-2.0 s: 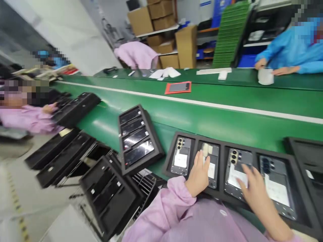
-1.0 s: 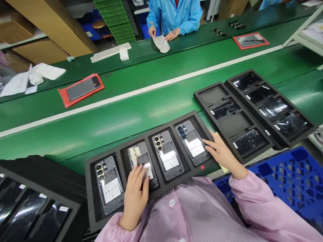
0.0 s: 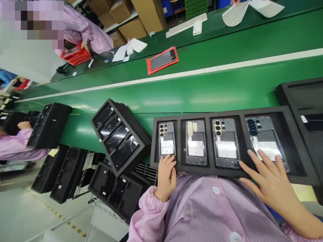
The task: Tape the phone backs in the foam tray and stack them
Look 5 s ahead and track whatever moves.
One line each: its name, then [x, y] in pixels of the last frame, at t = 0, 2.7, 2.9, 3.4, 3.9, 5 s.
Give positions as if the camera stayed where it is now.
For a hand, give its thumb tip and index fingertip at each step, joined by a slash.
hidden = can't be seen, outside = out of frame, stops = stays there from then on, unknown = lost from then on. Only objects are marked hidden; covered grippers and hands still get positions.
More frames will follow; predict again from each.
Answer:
beige tape strip: [190, 129] [190, 129] [190, 129] [190, 129] [190, 132] [190, 141]
left hand: [171, 168]/[177, 163] [167, 142]/[168, 139] [173, 147]/[175, 143] [198, 161]/[195, 145] stops
right hand: [243, 177]/[238, 164] [204, 166]/[202, 161] [206, 166]/[203, 162] [193, 124]/[191, 124] [192, 122]/[191, 126] [195, 148]/[190, 149]

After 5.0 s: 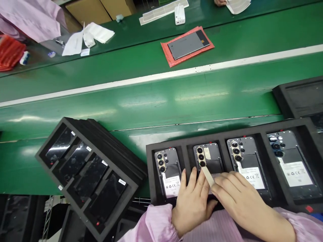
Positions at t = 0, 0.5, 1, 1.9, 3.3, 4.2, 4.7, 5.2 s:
dark phone with gold camera rings: [169, 173] [169, 173] [169, 173] [169, 173] [169, 173] [169, 173] [169, 167] [175, 176]
dark phone with blue camera rings: [292, 165] [292, 165] [292, 165] [292, 165] [292, 165] [292, 165] [267, 163] [246, 161]
beige tape strip: [208, 177] [202, 160] [201, 156] stops
left hand: [218, 198]/[210, 174] [214, 181]/[206, 169] [214, 181]/[211, 169] [221, 185]/[212, 167] [253, 173]/[239, 158] [217, 159]/[207, 149] [174, 166]/[163, 168] [170, 169]/[169, 168]
right hand: [222, 193]/[210, 188] [215, 148]/[210, 149] [208, 149]/[207, 153] [208, 144]/[206, 144] outside/[316, 152] [322, 165]/[309, 154] unknown

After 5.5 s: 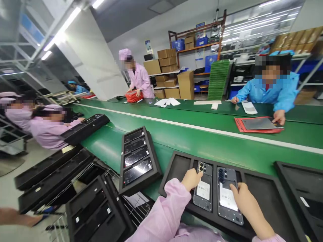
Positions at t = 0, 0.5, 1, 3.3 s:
dark phone with gold camera rings: [204, 186] [205, 185] [224, 196] [243, 197]
dark phone with taped camera: [204, 186] [205, 189] [227, 195] [242, 206]
dark phone with gold camera rings: [229, 192] [227, 196] [228, 195] [243, 212]
dark phone with blue camera rings: [229, 195] [230, 194] [230, 194] [242, 220]
left hand: [202, 171]/[199, 174] [205, 169]/[202, 173] [224, 171]/[227, 171] unknown
right hand: [231, 181]/[233, 184] [232, 185]/[230, 182] [232, 182]/[240, 172] [246, 202]/[248, 182]

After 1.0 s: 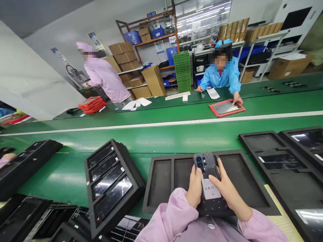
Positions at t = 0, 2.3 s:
dark phone with gold camera rings: [206, 188] [222, 177]
dark phone with taped camera: [207, 187] [221, 193]
dark phone with gold camera rings: [209, 186] [222, 201]
dark phone with blue camera rings: [210, 184] [223, 210]
right hand: [209, 171]/[215, 157] [223, 186]/[221, 167]

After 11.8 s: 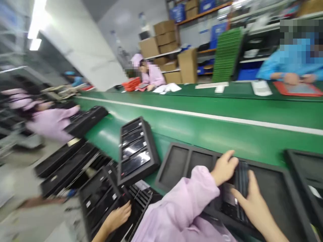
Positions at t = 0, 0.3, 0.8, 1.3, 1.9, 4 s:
dark phone with gold camera rings: [237, 190] [239, 194] [236, 187] [235, 181] [233, 188] [242, 207]
dark phone with taped camera: [241, 190] [244, 196] [239, 188] [239, 183] [237, 189] [242, 203]
dark phone with gold camera rings: [244, 190] [248, 197] [243, 189] [243, 184] [241, 190] [242, 198]
dark phone with blue camera rings: [247, 190] [252, 197] [247, 190] [247, 185] [245, 191] [242, 190]
left hand: [239, 159]/[240, 154] [241, 158]/[245, 161] [235, 159]/[237, 160] [233, 159]/[239, 160] [242, 162]/[242, 162] unknown
right hand: [235, 185]/[248, 171] [242, 193]/[249, 176] [237, 198]/[249, 176] [238, 205]/[249, 179] [247, 190]/[244, 172] [239, 212]/[242, 191]

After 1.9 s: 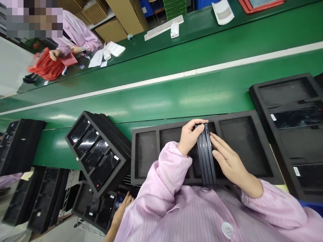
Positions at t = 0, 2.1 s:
dark phone with gold camera rings: [201, 156] [202, 197]
dark phone with taped camera: [205, 155] [202, 191]
dark phone with gold camera rings: [208, 155] [202, 184]
dark phone with blue camera rings: [212, 154] [202, 173]
right hand: [214, 150]/[209, 135] [199, 205]/[202, 175]

